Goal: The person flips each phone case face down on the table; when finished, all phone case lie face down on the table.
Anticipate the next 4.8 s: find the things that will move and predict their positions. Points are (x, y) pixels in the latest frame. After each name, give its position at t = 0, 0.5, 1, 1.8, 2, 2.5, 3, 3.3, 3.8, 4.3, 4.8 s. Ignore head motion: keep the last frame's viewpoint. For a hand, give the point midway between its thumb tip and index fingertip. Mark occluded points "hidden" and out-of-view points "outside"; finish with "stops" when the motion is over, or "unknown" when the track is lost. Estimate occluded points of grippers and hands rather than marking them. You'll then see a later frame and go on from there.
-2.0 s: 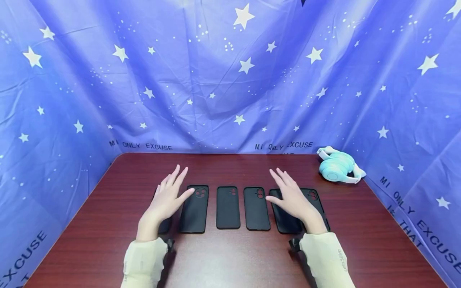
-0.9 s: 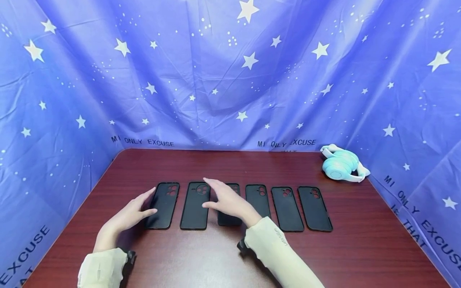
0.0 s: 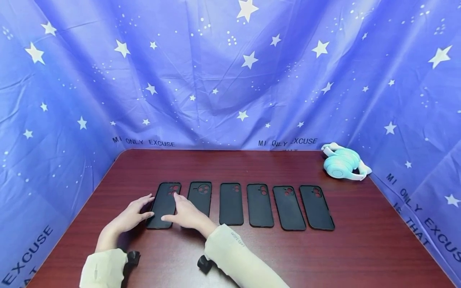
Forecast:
left hand: (156, 208) (154, 209) (151, 207) (152, 200) (154, 199) (161, 199) (166, 205) (165, 207) (160, 208) (156, 210) (156, 209)

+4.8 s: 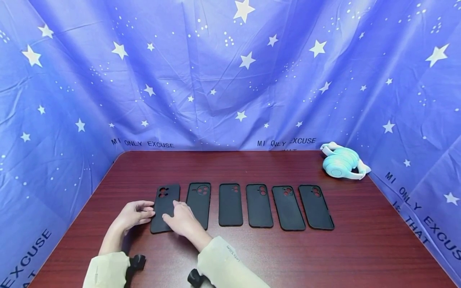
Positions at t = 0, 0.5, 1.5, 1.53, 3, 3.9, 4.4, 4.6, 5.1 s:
black phone case with round camera panel: (197, 206) (197, 206) (196, 206) (196, 206) (198, 204) (201, 200) stops
left hand: (155, 210) (163, 200) (189, 198) (189, 198) (190, 197) (195, 191) (198, 193) (200, 198) (198, 200)
right hand: (171, 208) (192, 195) (205, 195) (206, 195) (205, 196) (203, 193) (202, 194) (202, 194) (207, 192)

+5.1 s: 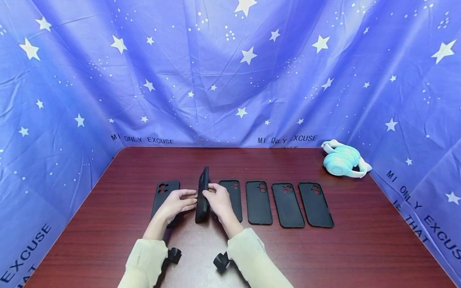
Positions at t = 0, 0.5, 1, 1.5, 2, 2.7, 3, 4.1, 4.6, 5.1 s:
left hand: (198, 197) (197, 198) (195, 198) (195, 198) (193, 198) (190, 195) (198, 188) (220, 190) (221, 188) (223, 192)
right hand: (207, 189) (213, 189) (216, 193) (213, 195) (212, 196) (215, 190) (232, 186) (240, 192) stops

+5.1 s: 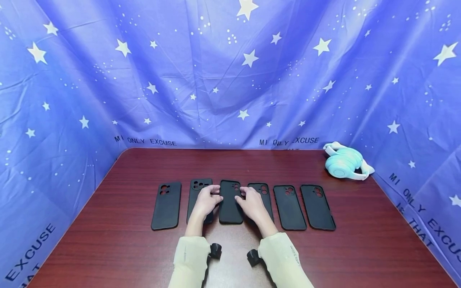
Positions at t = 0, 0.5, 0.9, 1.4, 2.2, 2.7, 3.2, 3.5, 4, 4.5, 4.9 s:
left hand: (224, 193) (225, 192) (225, 189) (228, 188) (233, 193) (233, 194) (230, 193) (228, 193) (226, 193) (227, 189) (247, 193)
right hand: (241, 193) (238, 194) (237, 194) (235, 192) (234, 191) (239, 190) (246, 194) (244, 196) (243, 200) (246, 195) (266, 192)

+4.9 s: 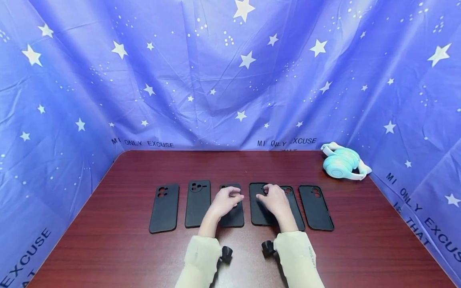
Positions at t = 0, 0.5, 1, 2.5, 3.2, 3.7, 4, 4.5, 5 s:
left hand: (245, 194) (258, 199) (258, 199) (252, 195) (252, 193) (258, 193) stops

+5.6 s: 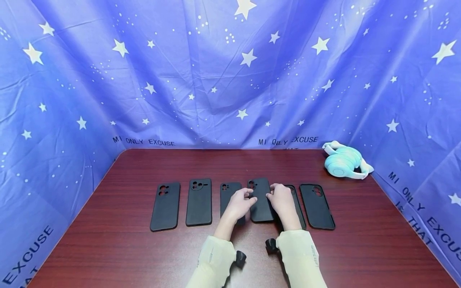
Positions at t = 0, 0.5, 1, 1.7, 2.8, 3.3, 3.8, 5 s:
left hand: (258, 196) (258, 196) (259, 192) (284, 197) (289, 200) (290, 200) (288, 200) (284, 195)
right hand: (273, 192) (272, 194) (278, 188) (303, 189) (303, 194) (303, 194) (304, 193) (299, 194)

